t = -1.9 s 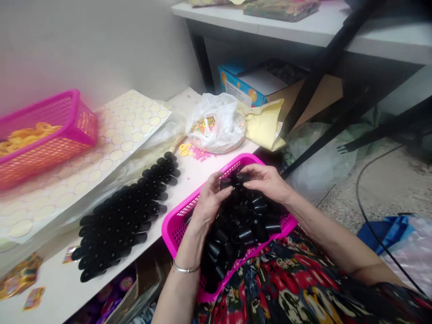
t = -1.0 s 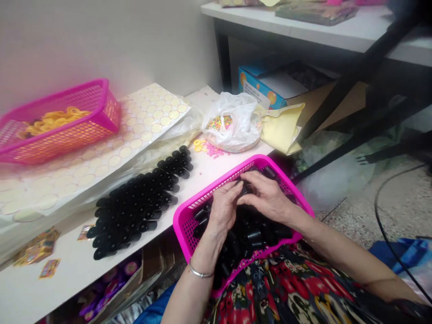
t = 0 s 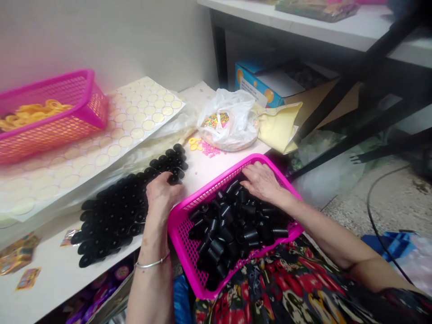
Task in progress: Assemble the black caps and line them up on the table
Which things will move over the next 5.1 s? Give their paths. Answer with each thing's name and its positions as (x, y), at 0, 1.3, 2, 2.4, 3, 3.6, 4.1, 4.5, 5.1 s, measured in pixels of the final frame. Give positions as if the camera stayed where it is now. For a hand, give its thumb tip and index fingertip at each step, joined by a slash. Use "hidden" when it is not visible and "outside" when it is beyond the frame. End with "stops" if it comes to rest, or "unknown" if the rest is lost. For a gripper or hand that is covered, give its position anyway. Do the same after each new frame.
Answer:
black plastic cap: hidden (277, 178) (276, 178) (278, 174) (281, 179) (274, 183) (275, 184) (270, 187) (267, 189)
black cap insert: hidden hidden (256, 182) (243, 191) hidden hidden hidden hidden hidden
right hand: (245, 181)/(245, 179) (276, 184)/(275, 174) (279, 184)/(280, 171) (280, 180)/(283, 169) (281, 184)/(284, 174) (275, 191)/(277, 178) (275, 192)/(278, 178) (266, 196)/(266, 178) (260, 199)/(258, 182)

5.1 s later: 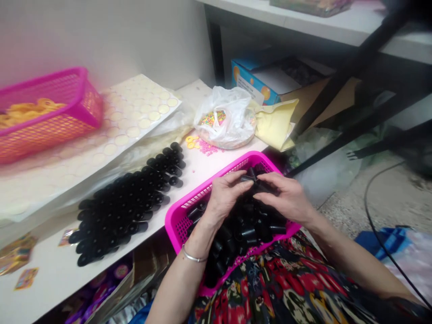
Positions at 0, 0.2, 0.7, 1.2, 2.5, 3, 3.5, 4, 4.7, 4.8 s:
black plastic cap: (263, 185) (251, 180) (204, 152) (185, 175) hidden hidden hidden hidden hidden hidden
black plastic cap: hidden hidden hidden hidden hidden hidden (254, 188) (274, 179) (290, 185) (291, 185)
left hand: (254, 184)/(250, 173) (257, 189)/(259, 179) (209, 187)/(206, 181) (164, 208)/(166, 207) (164, 208)/(162, 202) (236, 196)/(232, 198) (230, 205)/(234, 200) (255, 205)/(257, 204) (235, 202)/(240, 201) (236, 202)/(242, 199)
right hand: (256, 195)/(254, 179) (252, 194)/(246, 175) (204, 161)/(197, 153) (191, 179)/(185, 176) (224, 167)/(227, 169) (258, 198)/(255, 191) (256, 193)/(252, 187) (275, 185)/(274, 175) (289, 191)/(289, 181) (290, 192)/(289, 182)

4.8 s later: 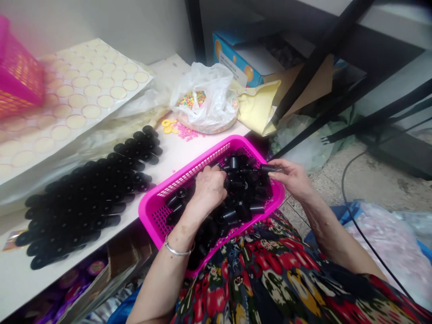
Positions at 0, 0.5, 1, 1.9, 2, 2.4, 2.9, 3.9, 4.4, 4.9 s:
black plastic cap: (269, 168) (270, 171) (270, 170) (257, 171) (256, 170) (253, 170) (248, 172) (221, 160) (182, 163) (154, 164)
black cap insert: hidden hidden hidden (244, 167) (240, 168) (236, 170) (234, 174) hidden hidden hidden
left hand: (216, 188)/(223, 185) (242, 182)/(241, 181) (247, 176)/(248, 171) (249, 176)/(249, 164) (246, 175)/(245, 163) (241, 176)/(244, 167) (240, 179)/(243, 172) (220, 165)/(221, 154) (157, 163)/(154, 160) (198, 160)/(200, 159)
right hand: (268, 175)/(268, 166) (267, 177)/(268, 167) (270, 177)/(268, 166) (263, 174)/(254, 165) (261, 172)/(256, 163) (257, 174)/(249, 165) (254, 175)/(245, 163) (239, 175)/(238, 161) (240, 163)/(240, 157) (244, 163)/(242, 155)

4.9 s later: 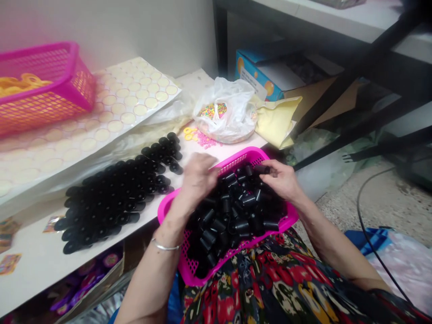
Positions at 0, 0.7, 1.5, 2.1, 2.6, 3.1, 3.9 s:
black plastic cap: (262, 169) (268, 176) (263, 186) (258, 187) (252, 188) (218, 172) (161, 167)
left hand: (217, 168)/(219, 168) (248, 186)/(248, 184) (251, 193)/(247, 175) (251, 196)/(254, 188) (255, 197)/(250, 167) (224, 176)/(221, 167) (166, 169)/(165, 164)
right hand: (261, 175)/(259, 166) (269, 182)/(272, 174) (251, 198)/(254, 184) (247, 204)/(249, 183) (243, 203)/(241, 179) (253, 175)/(248, 162) (240, 179)/(240, 176)

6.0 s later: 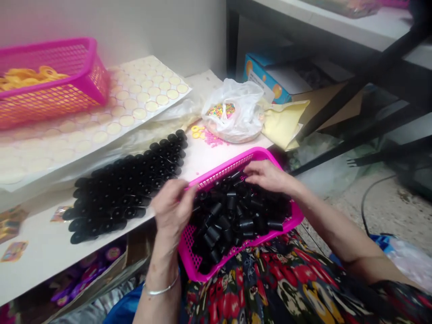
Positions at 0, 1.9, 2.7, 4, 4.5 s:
black plastic cap: hidden (283, 174) (273, 177) (278, 173) (268, 173)
left hand: (193, 187)/(192, 188) (246, 177)/(247, 175) (254, 170)/(249, 165) (253, 184)/(253, 178) (262, 182)/(257, 174)

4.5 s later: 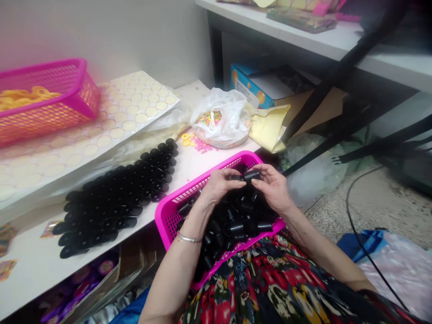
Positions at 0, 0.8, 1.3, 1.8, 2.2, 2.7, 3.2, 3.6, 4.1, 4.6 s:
black plastic cap: (252, 176) (251, 179) (249, 179) (243, 184) (224, 195) (142, 218) hidden hidden hidden hidden
black plastic cap: hidden hidden hidden hidden hidden hidden hidden hidden (244, 176) (253, 175)
left hand: (246, 185)/(243, 177) (244, 190)/(240, 181) (241, 190)/(240, 182) (242, 186)/(245, 184) (230, 206)/(222, 188) (150, 214)/(142, 212) (152, 205)/(141, 210) (202, 198)/(202, 194) (207, 191)/(208, 193) (231, 188)/(229, 185)
right hand: (252, 181)/(255, 169) (251, 185)/(254, 172) (248, 186)/(251, 174) (243, 192)/(245, 177) (229, 199)/(224, 186) (241, 189)/(240, 185) (226, 198)/(222, 192) (224, 196)/(222, 189) (246, 180)/(240, 173) (255, 184)/(254, 171)

